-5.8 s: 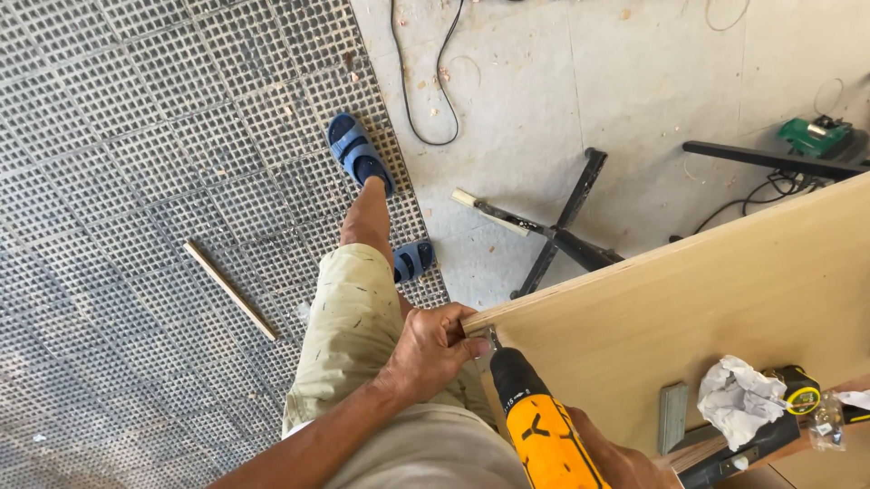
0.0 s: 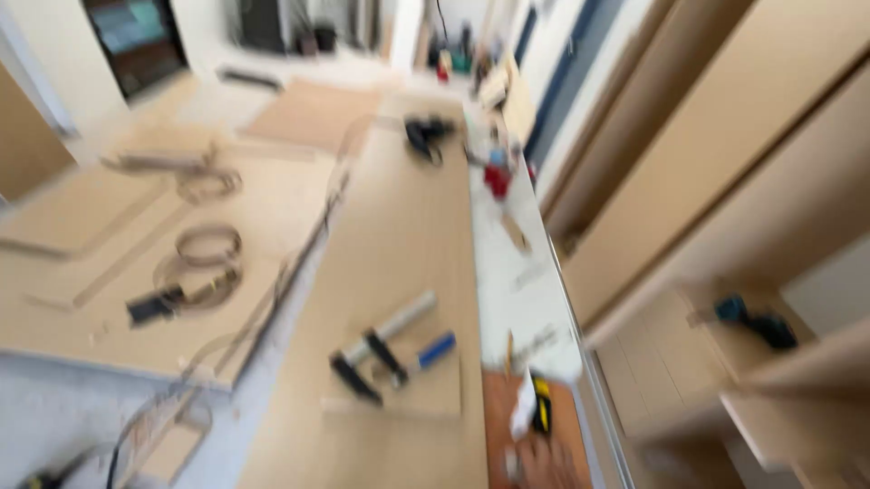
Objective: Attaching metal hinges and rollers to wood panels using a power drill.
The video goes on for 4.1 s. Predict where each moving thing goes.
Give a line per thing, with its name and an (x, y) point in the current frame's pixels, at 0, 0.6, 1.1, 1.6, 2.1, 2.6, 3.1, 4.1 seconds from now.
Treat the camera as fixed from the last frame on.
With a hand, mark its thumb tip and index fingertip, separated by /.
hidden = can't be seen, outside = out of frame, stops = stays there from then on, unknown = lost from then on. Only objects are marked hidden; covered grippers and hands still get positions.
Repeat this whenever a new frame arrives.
clear plastic hardware bag: (517, 465) outside outside outside outside outside hidden hidden
right hand: (516, 473)/(518, 454) outside outside outside outside outside outside outside

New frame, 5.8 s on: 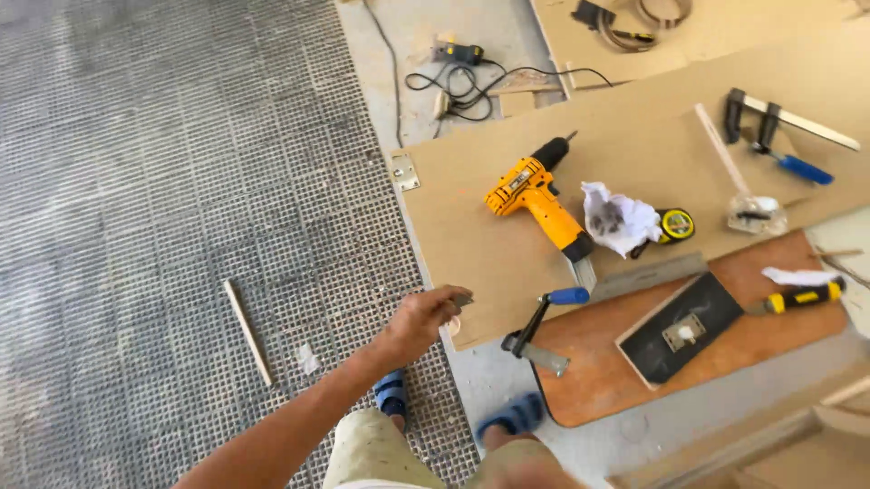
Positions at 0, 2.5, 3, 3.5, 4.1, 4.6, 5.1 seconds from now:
metal roller plate: (459, 300) hidden hidden hidden (444, 347) (454, 357) (465, 365)
left hand: (444, 313)/(465, 297) (330, 236)/(322, 199) (322, 240)/(310, 210) (356, 286)/(355, 272) (416, 337)/(443, 336) (421, 343)/(448, 343) (435, 350)/(460, 346)

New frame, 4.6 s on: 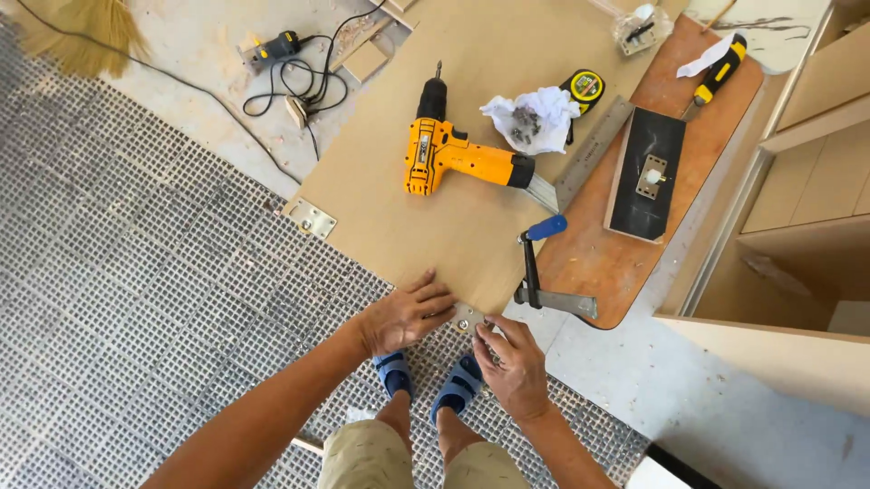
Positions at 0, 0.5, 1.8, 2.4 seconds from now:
left hand: (427, 329)/(452, 311) (445, 327)/(466, 306) (521, 111)/(521, 99) (551, 97)/(553, 98)
right hand: (476, 341)/(480, 326) (498, 351)/(506, 326) (537, 128)/(536, 120) (559, 99)/(555, 90)

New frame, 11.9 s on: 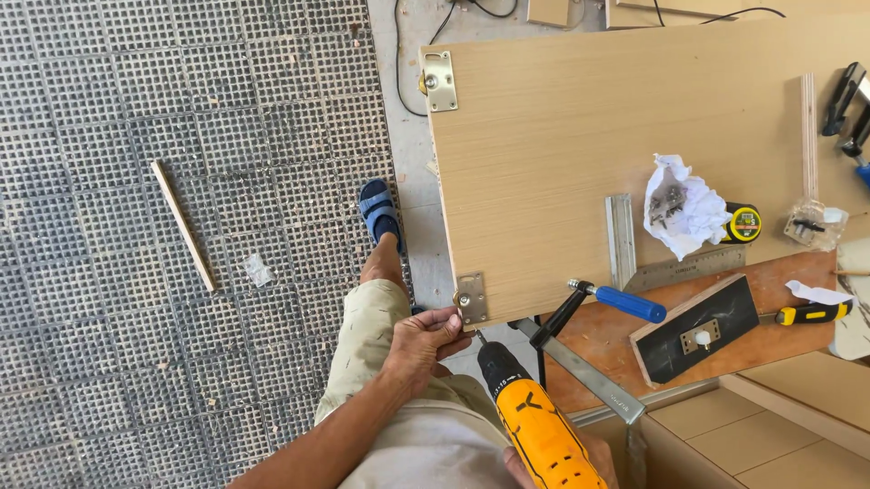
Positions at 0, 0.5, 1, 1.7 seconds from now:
small screw: (459, 319) (472, 343) stops
left hand: (457, 318)/(461, 313) (465, 341)/(477, 347) stops

